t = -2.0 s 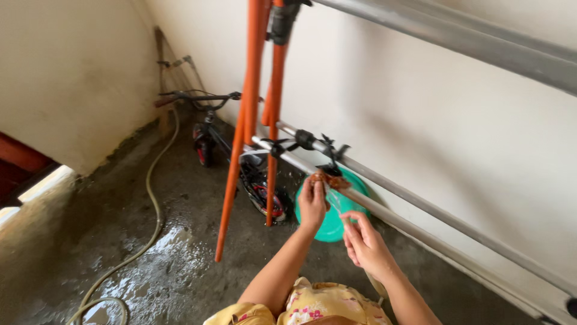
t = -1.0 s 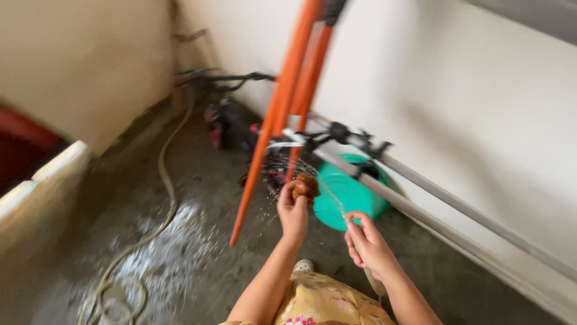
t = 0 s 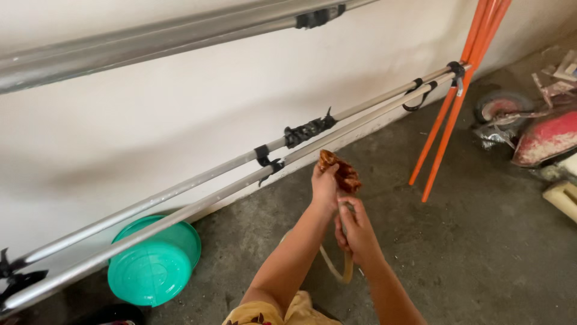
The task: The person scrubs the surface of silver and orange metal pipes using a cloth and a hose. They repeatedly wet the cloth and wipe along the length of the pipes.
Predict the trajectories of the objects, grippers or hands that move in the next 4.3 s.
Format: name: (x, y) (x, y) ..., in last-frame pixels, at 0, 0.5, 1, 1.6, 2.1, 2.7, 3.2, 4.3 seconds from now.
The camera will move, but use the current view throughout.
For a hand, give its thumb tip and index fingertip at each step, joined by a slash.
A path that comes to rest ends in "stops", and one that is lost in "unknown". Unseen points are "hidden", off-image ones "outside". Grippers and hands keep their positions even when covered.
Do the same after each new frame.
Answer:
orange-brown cloth: (341, 171) (319, 145) (369, 147) (447, 104) (451, 111) (448, 145) (451, 67) outside
beige water hose: (348, 230) (364, 189) (427, 178) (516, 122) (500, 106) (450, 97) (473, 66) outside
left hand: (334, 166)/(332, 161) (321, 152)/(322, 136) (395, 149)/(399, 132) (476, 98)/(475, 78) (474, 122)/(471, 115) (449, 107)/(451, 116) (474, 79)/(473, 101) outside
right hand: (344, 208)/(338, 202) (359, 175)/(351, 173) (425, 163)/(416, 162) (525, 109)/(514, 107) (508, 91)/(499, 85) (452, 122)/(433, 128) (467, 58)/(447, 61) outside

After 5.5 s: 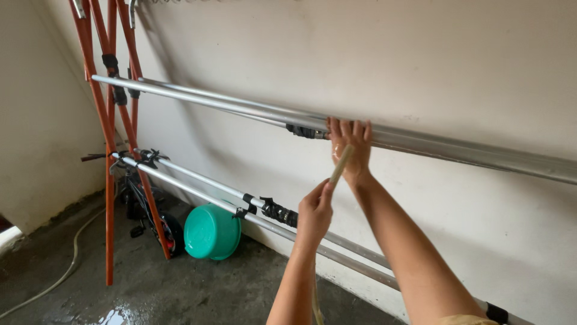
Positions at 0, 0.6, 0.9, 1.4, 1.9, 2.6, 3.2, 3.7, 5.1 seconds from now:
orange-brown cloth: (332, 129) (383, 151) (517, 197) outside (411, 154) (236, 113) (208, 104) (169, 89) (176, 196)
beige water hose: (340, 168) (374, 176) (439, 196) (470, 176) (337, 160) (218, 146) (168, 91) (121, 94) (151, 194)
left hand: (332, 185)/(332, 182) (362, 193)/(365, 191) (422, 210)/(422, 207) (457, 191)/(453, 189) (331, 180)/(330, 176) (212, 161)/(217, 159) (165, 102)/(167, 104) (117, 100)/(123, 103) (143, 203)/(150, 204)
right hand: (330, 131)/(332, 114) (387, 161)/(391, 142) (515, 205)/(535, 185) outside (405, 160)/(422, 150) (245, 130)/(235, 103) (187, 105)/(184, 93) (148, 84)/(151, 77) (174, 179)/(169, 187)

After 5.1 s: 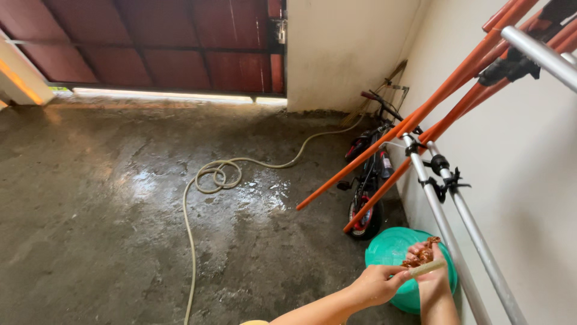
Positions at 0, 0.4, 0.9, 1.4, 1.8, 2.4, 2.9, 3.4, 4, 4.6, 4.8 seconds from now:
orange-brown cloth: (421, 255) (421, 309) (433, 293) outside outside outside outside outside outside (426, 323) (457, 298)
beige water hose: (424, 269) outside outside outside outside outside outside outside outside outside outside
left hand: (408, 274)/(409, 273) outside outside outside outside outside outside outside outside outside outside
right hand: (436, 233)/(424, 240) (441, 307)/(435, 301) (448, 292)/(445, 282) outside/(477, 323) outside outside outside outside outside (439, 295)/(431, 304) (445, 309)/(462, 291)

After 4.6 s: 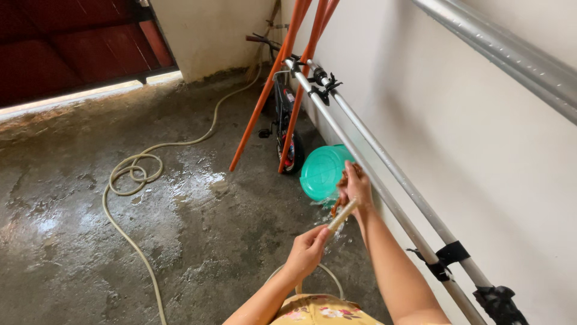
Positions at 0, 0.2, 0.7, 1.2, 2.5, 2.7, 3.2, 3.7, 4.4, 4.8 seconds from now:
orange-brown cloth: (344, 188) (360, 162) (409, 227) (347, 148) (298, 75) (304, 82) (298, 104) (328, 116) (443, 278) (424, 238)
beige water hose: (341, 218) (342, 215) (374, 212) (319, 157) (266, 120) (266, 127) (285, 119) (321, 128) (385, 222) (381, 226)
left hand: (327, 233)/(333, 229) (328, 230)/(336, 229) (358, 222)/(363, 223) (304, 166)/(312, 171) (253, 129)/(258, 132) (254, 134)/(258, 137) (272, 124)/(278, 128) (304, 132)/(309, 135) (366, 216)/(367, 220) (364, 222)/(365, 226)
right hand: (347, 164)/(345, 174) (355, 174)/(361, 155) (402, 232)/(421, 225) (348, 149)/(354, 148) (294, 74)/(305, 68) (305, 76)/(307, 84) (310, 96)/(304, 98) (326, 118)/(331, 114) (442, 284)/(455, 285) (415, 237)/(422, 233)

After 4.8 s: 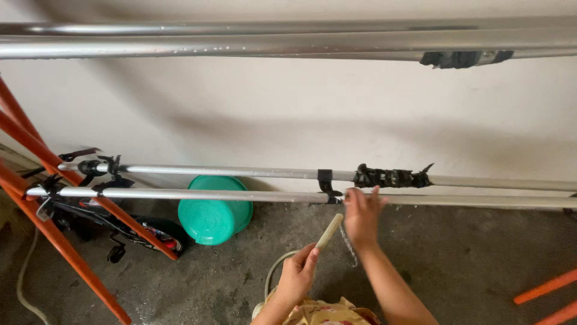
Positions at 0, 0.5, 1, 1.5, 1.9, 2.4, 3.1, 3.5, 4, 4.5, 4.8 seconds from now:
orange-brown cloth: (353, 196) (354, 197) (270, 207) (181, 192) (217, 200) (296, 223) outside outside (547, 236) outside (558, 218)
beige water hose: (328, 233) (274, 219) (224, 226) (166, 250) (216, 231) (304, 240) (492, 296) (543, 309) (552, 264) (494, 227) (527, 244)
black strap loop: (327, 185) (314, 190) (236, 185) (133, 179) (104, 191) stops
left hand: (317, 250)/(318, 246) (261, 242)/(266, 235) (212, 251)/(222, 246) (160, 275)/(172, 265) (202, 253)/(210, 249) (286, 263)/(289, 253) (474, 313)/(490, 282) (526, 316)/(558, 289) (553, 269)/(562, 254) (499, 230)/(493, 211) (535, 250)/(520, 223)
right hand: (348, 203)/(349, 194) (355, 202)/(355, 172) (259, 189)/(269, 162) (166, 177)/(169, 157) (223, 192)/(219, 187) (297, 216)/(296, 202) outside outside (576, 243)/(564, 232) outside (560, 229)/(557, 207)

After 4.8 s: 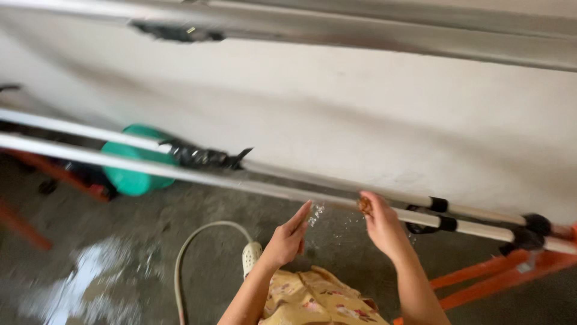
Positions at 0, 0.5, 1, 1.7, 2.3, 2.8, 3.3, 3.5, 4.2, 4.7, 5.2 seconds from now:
orange-brown cloth: (365, 205) (271, 197) (352, 224) (157, 182) (235, 200) (366, 227) (249, 182) (223, 180) (405, 223) (258, 178) (373, 191)
beige water hose: (305, 218) (276, 233) (259, 222) (201, 248) (236, 226) (286, 213) (265, 219) (255, 226) (306, 214) (281, 200) (314, 206)
left hand: (306, 223)/(309, 201) (282, 241)/(277, 216) (262, 228)/(266, 208) (205, 256)/(202, 234) (241, 235)/(243, 214) (284, 225)/(286, 198) (263, 229)/(259, 220) (254, 236)/(250, 227) (303, 223)/(302, 213) (278, 210)/(277, 203) (313, 214)/(311, 207)
right hand: (366, 215)/(364, 195) (269, 209)/(261, 189) (352, 235)/(350, 210) (171, 194)/(154, 187) (241, 193)/(236, 185) (373, 223)/(371, 213) (249, 209)/(246, 187) (228, 198)/(216, 184) (407, 219)/(409, 213) (259, 181)/(266, 159) (397, 190)/(388, 185)

